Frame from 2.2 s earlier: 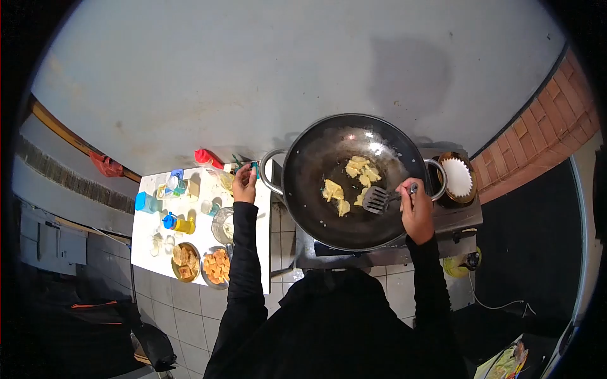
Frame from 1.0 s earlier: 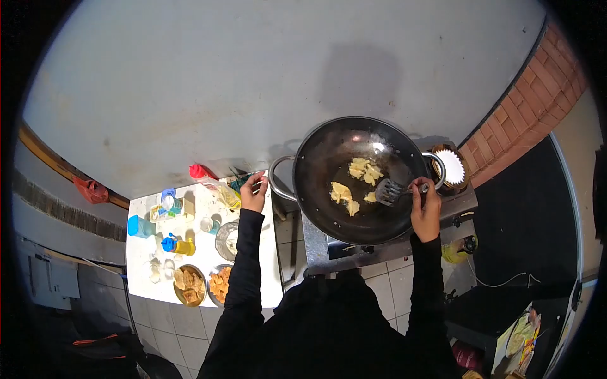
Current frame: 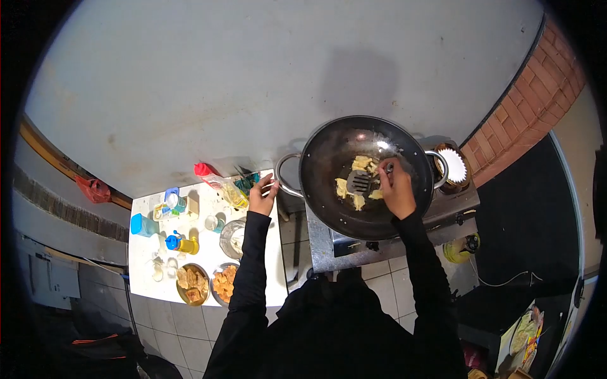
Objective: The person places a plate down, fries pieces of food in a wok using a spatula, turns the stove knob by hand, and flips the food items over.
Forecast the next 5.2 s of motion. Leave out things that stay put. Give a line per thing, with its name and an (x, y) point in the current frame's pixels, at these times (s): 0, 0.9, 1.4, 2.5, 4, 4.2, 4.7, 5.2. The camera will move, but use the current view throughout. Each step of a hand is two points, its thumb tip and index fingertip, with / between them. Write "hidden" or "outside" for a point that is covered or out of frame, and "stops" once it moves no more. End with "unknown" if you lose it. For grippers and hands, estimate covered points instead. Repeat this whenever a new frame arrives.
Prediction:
black slotted spatula: (368, 180) (377, 180) (378, 177) (385, 188) (377, 183) (379, 184) (376, 182) (380, 189)
right hand: (382, 170)/(384, 168) (393, 163)/(393, 163) (397, 164)/(396, 163) (397, 178)/(398, 176) (393, 169)/(394, 168) stops

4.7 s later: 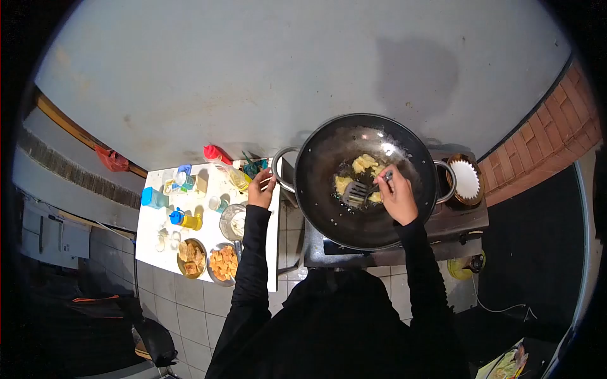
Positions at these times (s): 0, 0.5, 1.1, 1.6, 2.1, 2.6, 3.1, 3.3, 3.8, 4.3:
black slotted spatula: (366, 189) (369, 198) (368, 198) (367, 192) (373, 198) (366, 193) (368, 193) (367, 193) (403, 183) (416, 188)
right hand: (380, 179)/(383, 177) (383, 180)/(385, 179) (383, 181)/(385, 179) (384, 177)/(386, 177) (389, 178)/(391, 177) (383, 178)/(387, 177) (386, 175)/(389, 175) (385, 176)/(388, 176) (425, 173)/(426, 171) (431, 180)/(431, 180)

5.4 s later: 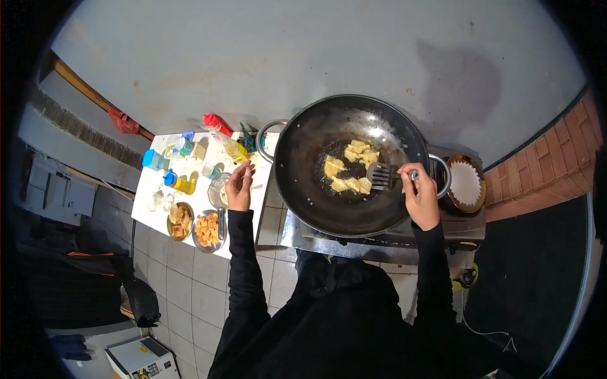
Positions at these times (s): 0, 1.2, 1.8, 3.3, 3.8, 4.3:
black slotted spatula: (391, 176) (363, 174) (362, 186) (367, 180) (359, 189) (367, 191)
left hand: (248, 171)/(248, 162) (244, 178)/(245, 169) stops
right hand: (405, 175)/(406, 173) (375, 170)/(374, 167) (387, 179)/(386, 177) (388, 171)/(386, 168) (381, 184)/(379, 182) (378, 183)/(379, 183)

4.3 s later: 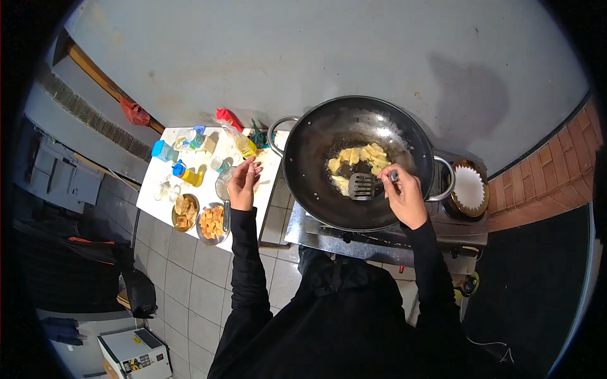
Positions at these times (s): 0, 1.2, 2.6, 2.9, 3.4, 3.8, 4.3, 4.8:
black slotted spatula: (373, 184) (378, 165) (363, 180) (380, 175) (365, 179) (400, 182) (383, 167) (377, 172)
right hand: (384, 177)/(385, 177) (395, 162)/(395, 160) (380, 171)/(379, 170) (398, 166)/(399, 165) (391, 171)/(391, 171) (427, 184)/(425, 184) (409, 159)/(409, 160) (403, 167)/(404, 168)

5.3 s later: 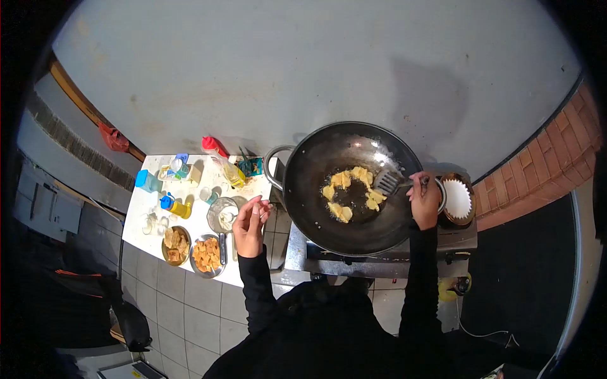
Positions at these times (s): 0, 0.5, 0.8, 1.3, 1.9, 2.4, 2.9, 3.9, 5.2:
black slotted spatula: (396, 184) (383, 181) (372, 186) (370, 181) (378, 187) (396, 173) (379, 174) (383, 186) (366, 164)
right hand: (416, 178)/(417, 177) (401, 168)/(402, 169) (393, 171)/(394, 171) (397, 167)/(396, 168) (418, 169)/(415, 173) (435, 161)/(432, 162) (395, 162)/(398, 162) (399, 168)/(401, 168) (384, 148)/(386, 149)

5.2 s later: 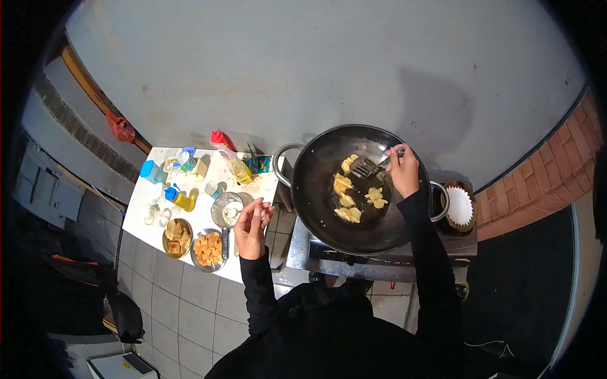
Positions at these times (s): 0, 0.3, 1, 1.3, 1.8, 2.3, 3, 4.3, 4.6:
black slotted spatula: (374, 166) (374, 169) (416, 231) (411, 232) (405, 244) stops
left hand: (257, 210)/(259, 200) (252, 211)/(254, 201) (276, 227)/(278, 216) (292, 255)/(292, 243) (286, 308)/(283, 294) (284, 313)/(285, 303) (294, 320)/(295, 314) (294, 314)/(295, 308) (294, 313)/(295, 308)
right hand: (392, 150)/(394, 152) (390, 155)/(392, 155) (447, 247)/(447, 247) (437, 240)/(438, 239) (425, 254)/(434, 246) (346, 269)/(353, 263) (343, 261)/(344, 262) stops

